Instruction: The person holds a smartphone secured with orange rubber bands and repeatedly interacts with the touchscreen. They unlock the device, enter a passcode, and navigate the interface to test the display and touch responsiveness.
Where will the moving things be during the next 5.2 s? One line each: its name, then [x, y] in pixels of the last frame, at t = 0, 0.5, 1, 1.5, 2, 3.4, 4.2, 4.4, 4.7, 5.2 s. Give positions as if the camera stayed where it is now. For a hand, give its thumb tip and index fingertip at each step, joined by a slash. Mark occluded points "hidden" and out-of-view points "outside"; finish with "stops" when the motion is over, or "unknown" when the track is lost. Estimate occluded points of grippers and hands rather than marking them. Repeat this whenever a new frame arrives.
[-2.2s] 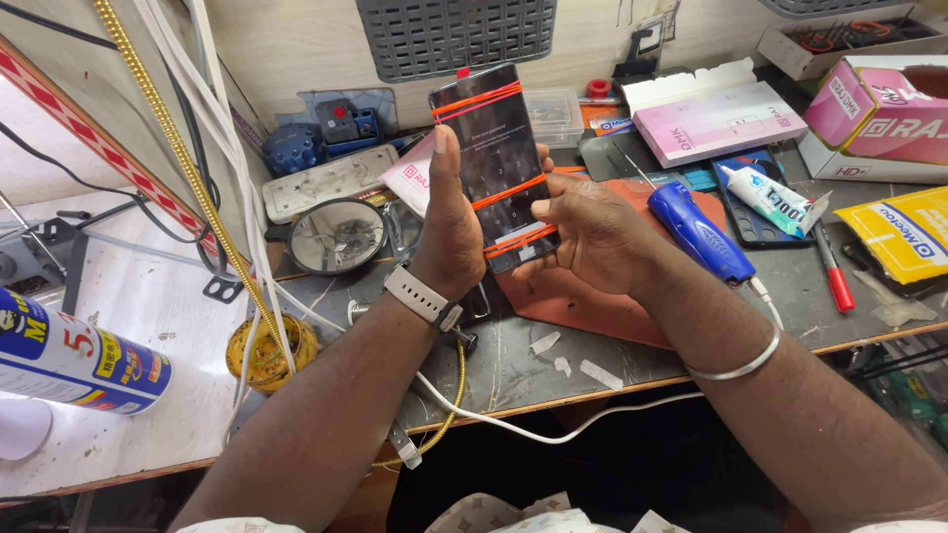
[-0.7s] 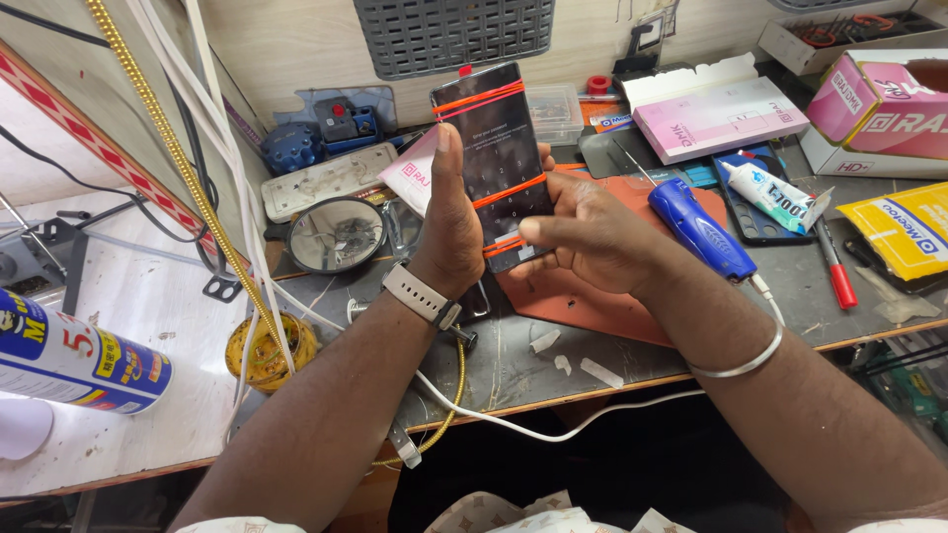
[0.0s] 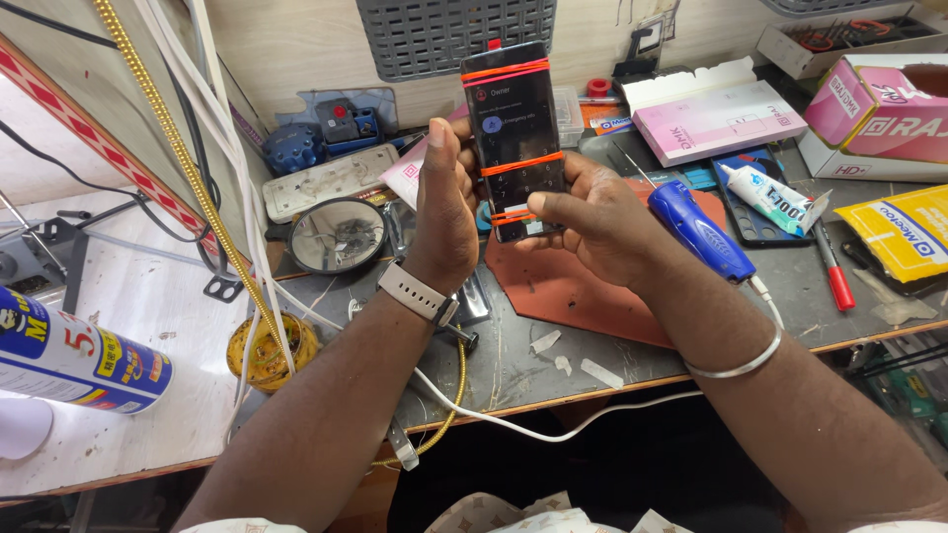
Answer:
black smartphone with orange rubber bands: [517, 144] [507, 154] [498, 168] [503, 162] [509, 169] [505, 172] [507, 172] [507, 170] [506, 172] [521, 174]
left hand: [432, 124]/[501, 112] [440, 119]/[497, 115] [464, 118]/[490, 116] [488, 137]/[498, 115] [445, 110]/[495, 116] [469, 118]/[502, 120] [483, 122]/[512, 123] [507, 143]/[515, 130] [482, 119]/[511, 122] [452, 122]/[525, 117]
right hand: [536, 207]/[519, 172] [527, 207]/[514, 179] [520, 213]/[506, 196] [523, 208]/[511, 189] [559, 166]/[511, 194] [555, 171]/[511, 197] [559, 167]/[514, 193] [562, 170]/[512, 195] [561, 165]/[511, 192] [532, 194]/[508, 194]

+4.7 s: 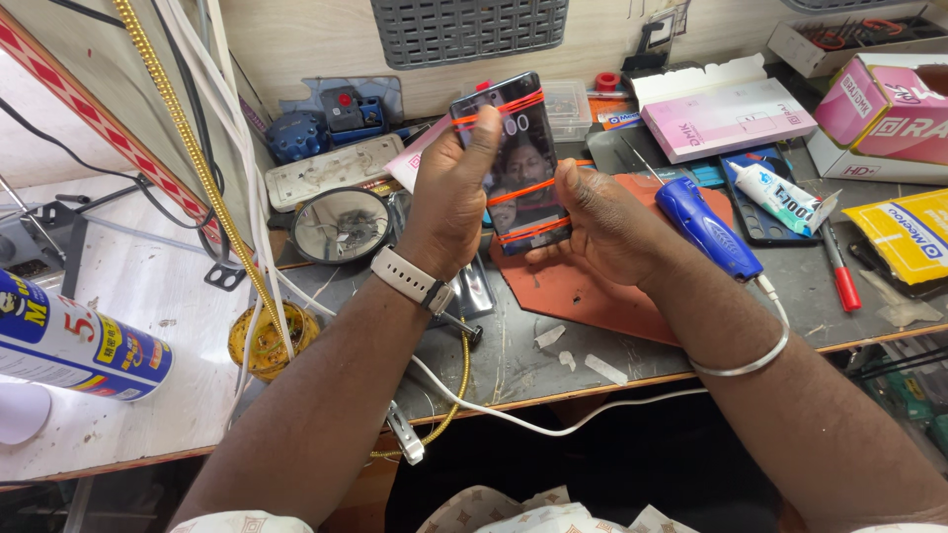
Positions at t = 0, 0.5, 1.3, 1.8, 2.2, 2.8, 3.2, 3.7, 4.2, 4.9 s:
black smartphone with orange rubber bands: [514, 164] [529, 167] [530, 184] [515, 173] [531, 185] [532, 187] [532, 186] [538, 196] stops
left hand: [492, 110]/[521, 114] [461, 112]/[535, 109] [464, 119]/[549, 124] [446, 109]/[535, 122] [467, 120]/[551, 125] [471, 119]/[554, 127] [469, 120]/[556, 130] [483, 124]/[553, 128] [484, 130]/[537, 124] [470, 124]/[557, 137]
right hand: [571, 158]/[518, 186] [540, 188]/[514, 187] [504, 252]/[551, 99] [506, 260]/[532, 186] [507, 250]/[545, 112] [511, 248]/[558, 110] [513, 240]/[568, 113] [501, 261]/[534, 127] [502, 264]/[527, 138] [519, 226]/[571, 117]

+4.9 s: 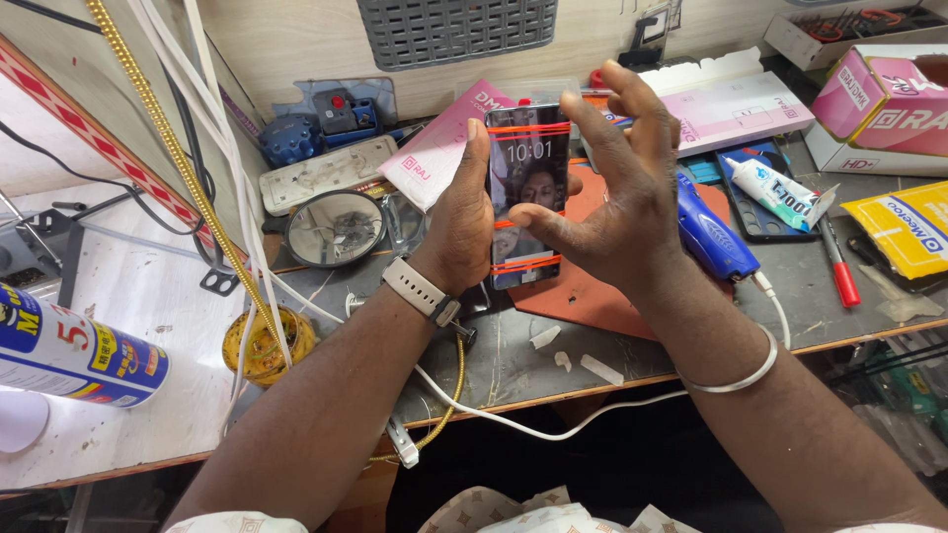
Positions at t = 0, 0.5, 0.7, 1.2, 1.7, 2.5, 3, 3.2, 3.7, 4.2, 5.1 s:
black smartphone with orange rubber bands: [529, 194] [519, 185] [531, 195] [543, 206] stops
left hand: [463, 124]/[552, 136] [449, 117]/[536, 125] [469, 119]/[550, 134] [494, 138]/[553, 144] [513, 179]/[518, 125] [498, 144]/[545, 141] [500, 162]/[518, 121] [506, 166]/[521, 133] [505, 198]/[516, 136] stops
right hand: [513, 226]/[565, 115] [509, 239]/[547, 184] [562, 161]/[577, 135] [588, 152]/[570, 140] [580, 160]/[557, 150] [582, 143]/[553, 150] [549, 206]/[543, 159] [552, 193]/[542, 155] [592, 144]/[556, 144] stops

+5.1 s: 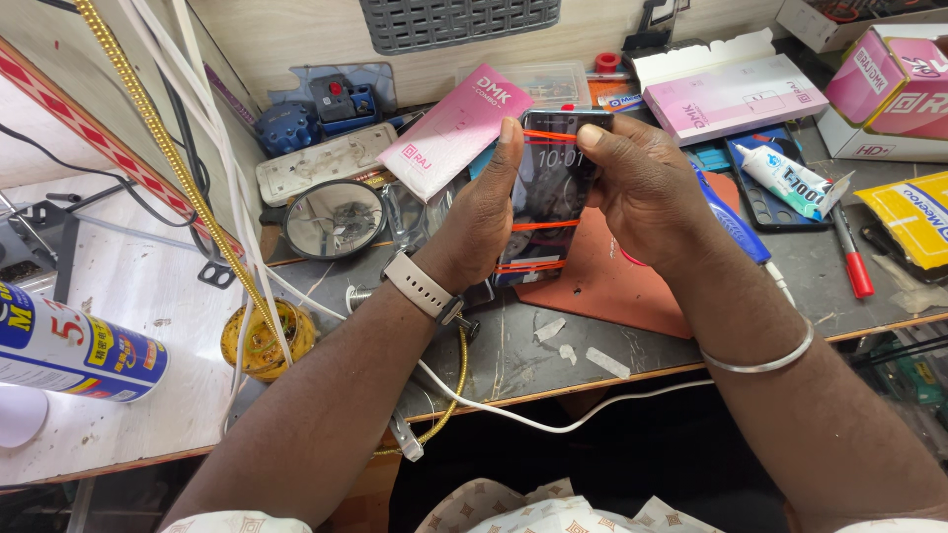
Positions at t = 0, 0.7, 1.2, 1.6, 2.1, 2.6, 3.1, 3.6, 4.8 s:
black smartphone with orange rubber bands: [550, 195] [547, 195] [548, 195] [549, 195] [545, 194] [546, 194] [547, 195] [544, 193] [520, 172]
left hand: [508, 184]/[514, 121] [514, 175]/[514, 115] [510, 163]/[520, 115] [513, 182]/[516, 121] [509, 158]/[517, 105] [517, 168]/[516, 110] [503, 148]/[531, 121] [496, 131]/[543, 125] [446, 99]/[542, 112]
right hand: [592, 129]/[557, 130] [574, 158]/[555, 137] [559, 178]/[548, 137] [607, 113]/[553, 128] [553, 184]/[548, 140] [547, 203]/[548, 141] [586, 132]/[549, 132] [549, 188]/[547, 137] [575, 131]/[550, 140]

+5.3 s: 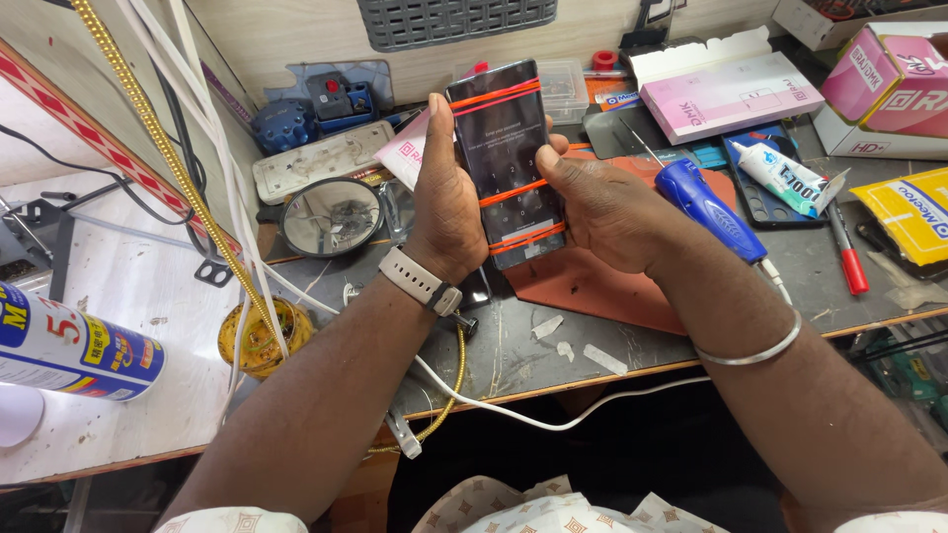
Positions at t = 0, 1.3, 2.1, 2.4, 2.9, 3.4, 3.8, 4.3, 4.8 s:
black smartphone with orange rubber bands: [510, 164] [549, 108] [549, 111] [540, 113] [540, 112] [543, 113] [545, 114] [546, 112] [552, 104]
left hand: [426, 100]/[528, 105] [543, 178]/[538, 142] [534, 146]/[546, 142] [528, 135]/[547, 141] [532, 141]/[545, 144] [535, 159]/[538, 146] [539, 164]/[541, 147] [539, 192]/[539, 151] [553, 202]/[547, 138]
right hand: [541, 161]/[509, 154] [558, 175]/[543, 121] [557, 181]/[545, 126] [549, 188]/[539, 130] [552, 191]/[541, 135] [554, 182]/[543, 134] [574, 167]/[544, 131] [595, 127]/[547, 121] [605, 115]/[550, 113]

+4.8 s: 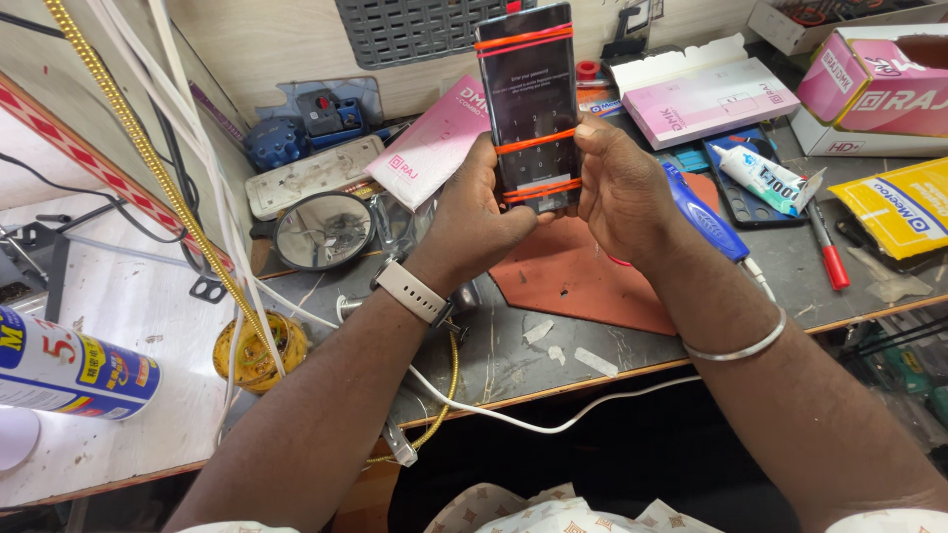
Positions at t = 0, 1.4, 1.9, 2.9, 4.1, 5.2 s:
left hand: [539, 209]/[530, 146] [539, 212]/[534, 146] [522, 175]/[534, 152] [524, 155]/[542, 159] [552, 213]/[521, 147] [575, 214]/[539, 140]
right hand: [584, 123]/[532, 123] [588, 118]/[537, 131] [583, 122]/[538, 131] [570, 125]/[539, 135] [586, 112]/[535, 121] [555, 132]/[533, 132]

